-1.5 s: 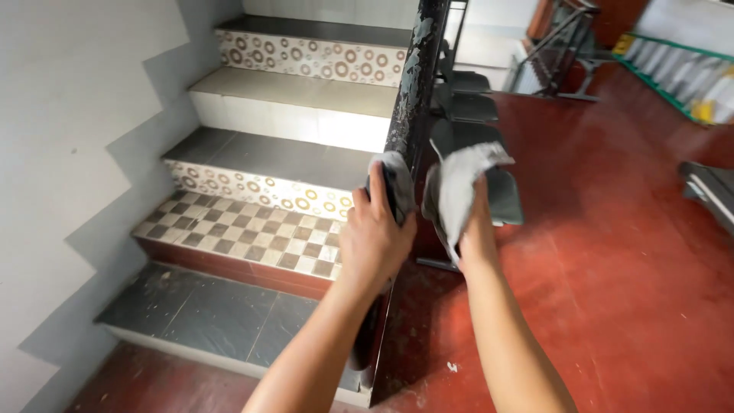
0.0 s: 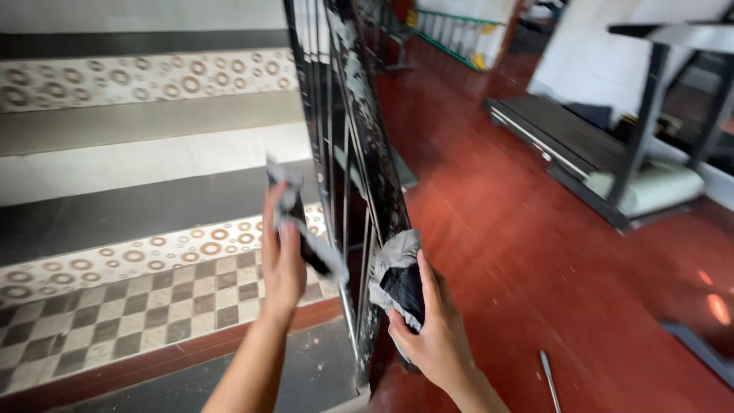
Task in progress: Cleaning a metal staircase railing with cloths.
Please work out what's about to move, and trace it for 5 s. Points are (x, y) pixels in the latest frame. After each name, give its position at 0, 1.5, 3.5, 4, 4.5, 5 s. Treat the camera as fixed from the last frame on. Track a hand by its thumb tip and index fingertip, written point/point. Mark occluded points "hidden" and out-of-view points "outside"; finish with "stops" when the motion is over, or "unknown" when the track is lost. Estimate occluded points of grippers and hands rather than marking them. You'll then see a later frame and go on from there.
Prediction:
gray and black cleaning cloth: (300, 224) (382, 292) hidden (306, 6) outside (377, 124)
gray and black cleaning cloth: (398, 285) (391, 170) (361, 27) (364, 43) (402, 186) (418, 205)
left hand: (293, 225)/(287, 191) (384, 304)/(389, 277) unknown
right hand: (392, 313)/(420, 252) (398, 156)/(412, 124) outside (351, 55)/(389, 12) (385, 206)/(414, 172) (416, 202)/(433, 194)

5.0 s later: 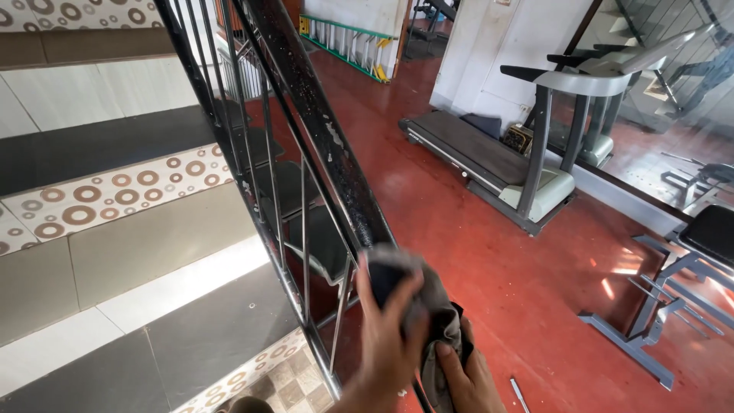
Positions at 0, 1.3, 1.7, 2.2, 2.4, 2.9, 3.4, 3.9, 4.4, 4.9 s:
gray and black cleaning cloth: (399, 291) (406, 366) (285, 221) outside (412, 386) (301, 171) outside (338, 176) (432, 384) (243, 224)
gray and black cleaning cloth: (445, 344) (379, 251) (346, 182) (394, 278) (399, 288) (409, 292) (399, 283) (456, 394) (462, 273) (319, 114)
left hand: (416, 314)/(418, 277) (406, 395)/(408, 355) (290, 243)/(282, 213) outside outside/(437, 411) (340, 194)/(328, 174) outside (361, 185)/(362, 161) outside/(440, 390) (227, 226)/(212, 201)
right hand: (448, 348)/(453, 318) (380, 261)/(393, 219) (329, 188)/(361, 149) (376, 290)/(397, 251) (382, 297)/(406, 256) (399, 299)/(415, 260) (391, 313)/(418, 265) outside/(470, 364) (449, 307)/(467, 241) (316, 151)/(352, 94)

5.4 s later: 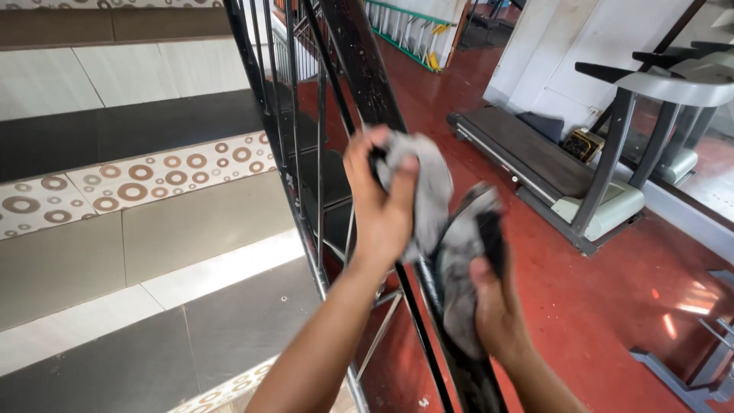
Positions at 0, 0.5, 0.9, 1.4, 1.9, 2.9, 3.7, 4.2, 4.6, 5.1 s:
gray and black cleaning cloth: (413, 187) (325, 28) (302, 2) (285, 118) outside outside outside (366, 128) outside outside
gray and black cleaning cloth: (470, 258) (359, 22) (340, 14) (346, 25) (385, 50) outside (422, 68) outside (323, 44) (430, 99)
left hand: (417, 163)/(392, 130) (370, 61)/(318, 12) (347, 48)/outside (262, 90)/(300, 102) outside outside outside (358, 148)/(375, 142) outside outside
right hand: (476, 261)/(475, 229) (343, 51)/outside (329, 39)/outside (343, 49)/outside (387, 50)/(395, 27) outside (425, 67)/(433, 53) outside (324, 60)/(318, 16) (431, 110)/(422, 82)

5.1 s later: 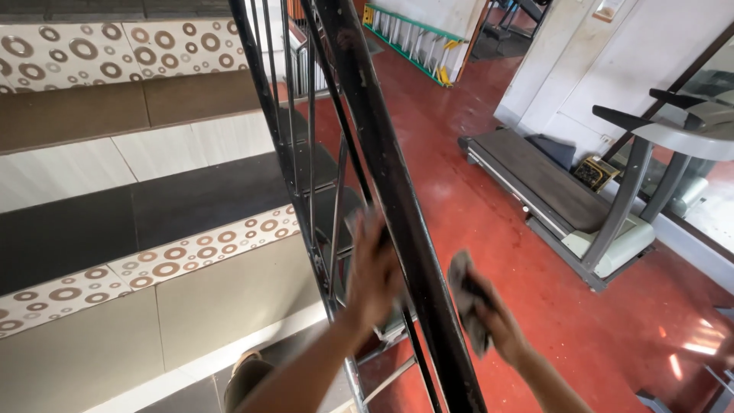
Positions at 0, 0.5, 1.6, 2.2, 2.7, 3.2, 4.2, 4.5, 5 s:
gray and black cleaning cloth: (369, 247) (322, 245) (380, 250) (349, 241) (342, 106) (375, 243) (272, 36) outside (398, 147)
gray and black cleaning cloth: (468, 301) (366, 17) (466, 236) (364, 110) (394, 162) (414, 239) (335, 13) (353, 21) (433, 229)
left hand: (399, 248)/(409, 252) (311, 253)/(329, 251) (382, 262)/(393, 248) (384, 218)/(391, 204) (362, 111)/(371, 85) (391, 236)/(401, 218) (241, 28)/(273, 32) outside (431, 172)/(425, 167)
right hand: (469, 314)/(460, 278) (378, 5)/outside (477, 248)/(455, 242) (353, 115)/(382, 91) (374, 168)/(410, 137) (400, 254)/(423, 222) (329, 54)/outside (341, 50)/outside (404, 231)/(432, 220)

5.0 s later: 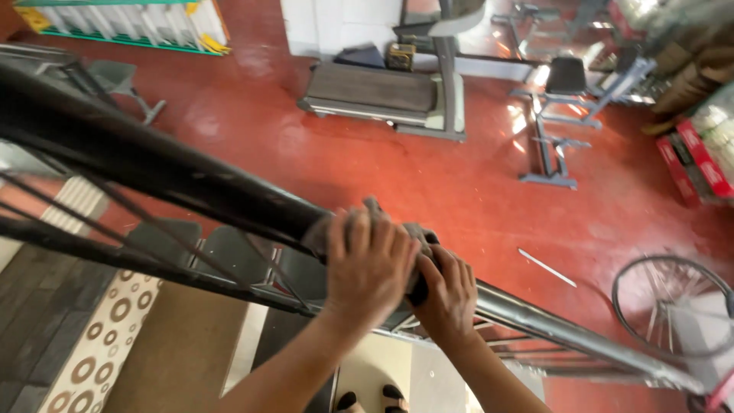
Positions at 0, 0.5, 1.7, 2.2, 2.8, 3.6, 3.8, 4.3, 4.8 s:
gray and black cleaning cloth: (350, 235) (461, 319) (293, 253) (259, 235) (216, 213) (213, 240) (26, 218) (47, 88) (204, 132)
gray and black cleaning cloth: (421, 258) (513, 338) (362, 245) (442, 273) (373, 246) outside (114, 98) (213, 157) (302, 157)
left hand: (417, 238)/(390, 229) (503, 319)/(492, 306) (329, 242)/(330, 226) (443, 302)/(445, 300) (225, 230)/(233, 192) (212, 248)/(219, 225) (47, 219)/(17, 189) (132, 75)/(91, 54) (269, 126)/(239, 137)
right hand: (396, 279)/(417, 254) (493, 327)/(508, 317) (353, 288)/(361, 203) (435, 302)/(440, 246) (380, 270)/(372, 215) (42, 81)/outside (139, 138)/(137, 73) (222, 179)/(220, 121) (278, 193)/(294, 142)

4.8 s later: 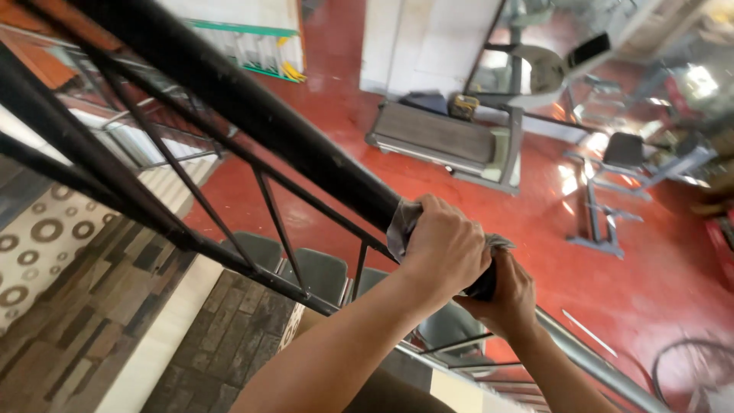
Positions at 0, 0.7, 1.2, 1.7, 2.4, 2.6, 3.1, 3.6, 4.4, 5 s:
gray and black cleaning cloth: (415, 232) (434, 249) (270, 53) (247, 51) (260, 125) (168, 147) (222, 183) (260, 207) outside (308, 151)
gray and black cleaning cloth: (489, 266) (500, 287) (302, 150) (436, 254) (321, 168) (322, 179) (373, 239) (328, 210) outside (486, 293)
left hand: (483, 243)/(447, 244) (478, 275)/(453, 257) (281, 68)/(254, 52) (254, 45)/(234, 70) (271, 122)/(271, 106) (182, 177)/(161, 142) (403, 313)/(401, 316) (253, 212)/(301, 193) outside (366, 185)/(350, 149)
right hand: (453, 291)/(485, 252) (477, 316)/(491, 272) (255, 199)/(313, 80) (427, 260)/(453, 232) (293, 183)/(309, 124) (320, 225)/(325, 127) (371, 280)/(372, 203) (325, 242)/(331, 161) (134, 51)/outside (464, 305)/(499, 260)

